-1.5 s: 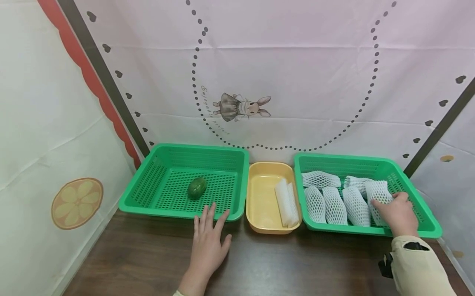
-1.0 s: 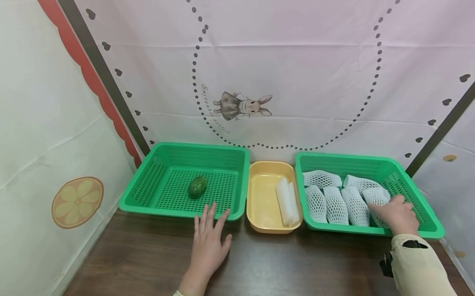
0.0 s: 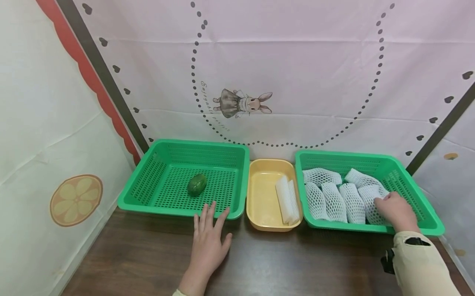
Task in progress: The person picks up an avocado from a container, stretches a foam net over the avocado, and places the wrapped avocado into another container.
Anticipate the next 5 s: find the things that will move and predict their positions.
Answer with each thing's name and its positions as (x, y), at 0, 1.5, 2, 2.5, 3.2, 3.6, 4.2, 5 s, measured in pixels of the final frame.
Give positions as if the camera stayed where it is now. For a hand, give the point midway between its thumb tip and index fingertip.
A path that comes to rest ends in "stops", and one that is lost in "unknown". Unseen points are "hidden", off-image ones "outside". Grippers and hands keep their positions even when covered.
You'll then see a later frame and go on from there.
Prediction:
green avocado: (197, 184) (197, 184) (197, 184) (198, 184) (200, 181) (197, 178) (195, 172) (227, 218)
left hand: (221, 220) (209, 196) (186, 159) (188, 175) (190, 181) (190, 176) (190, 169) (219, 220)
right hand: (369, 202) (363, 184) (329, 216) (301, 225) (305, 225) (306, 226) (309, 228) (311, 231)

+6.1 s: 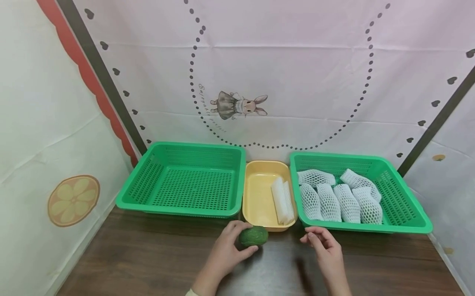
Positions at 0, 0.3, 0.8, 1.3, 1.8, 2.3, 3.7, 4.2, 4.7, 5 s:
green avocado: (254, 237) (258, 243) (259, 246) stops
white foam net sleeve: (280, 201) (280, 201) (280, 201) (280, 201) (279, 188) (275, 189) (262, 233) (264, 245) (248, 237) (243, 234)
left hand: (245, 235) (250, 241) (251, 244) (250, 244) (241, 243) (235, 243) (248, 233) (247, 244) (230, 238) (228, 234)
right hand: (297, 228) (298, 228) (298, 229) (292, 224) (261, 205) (261, 202) (269, 220) (266, 237) (261, 229) (253, 237)

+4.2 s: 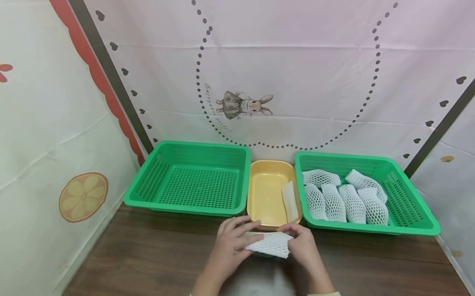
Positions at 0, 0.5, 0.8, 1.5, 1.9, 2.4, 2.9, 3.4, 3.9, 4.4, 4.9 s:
green avocado: (263, 248) (263, 248) (263, 248) (263, 247) (263, 246) (283, 221) (277, 231) (268, 235) (270, 233) (263, 236) (257, 238)
white foam net sleeve: (269, 243) (252, 236) (248, 233) (242, 230) (242, 232) (246, 235) (250, 234) (254, 240) (260, 258) (254, 251) (254, 242)
left hand: (252, 242) (235, 236) (232, 232) (229, 229) (229, 231) (232, 235) (236, 233) (244, 237) (256, 239) (254, 235) (253, 233)
right hand: (270, 236) (265, 228) (258, 236) (253, 244) (253, 243) (276, 220) (269, 226) (265, 231) (270, 223) (267, 225) (258, 233)

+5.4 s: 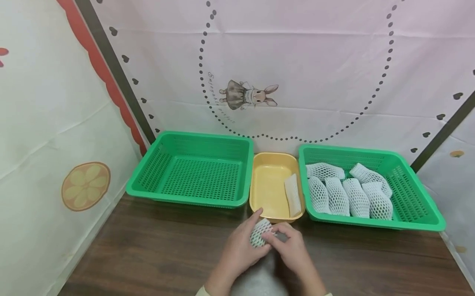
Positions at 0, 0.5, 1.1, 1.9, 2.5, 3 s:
green avocado: (260, 233) (263, 230) (275, 219) (401, 174) (396, 191) hidden
white foam net sleeve: (260, 234) (266, 229) (276, 219) (401, 175) (396, 189) hidden
left hand: (256, 224) (254, 227) (261, 218) (223, 202) (223, 203) unknown
right hand: (257, 232) (274, 223) (272, 211) (393, 171) (387, 197) unknown

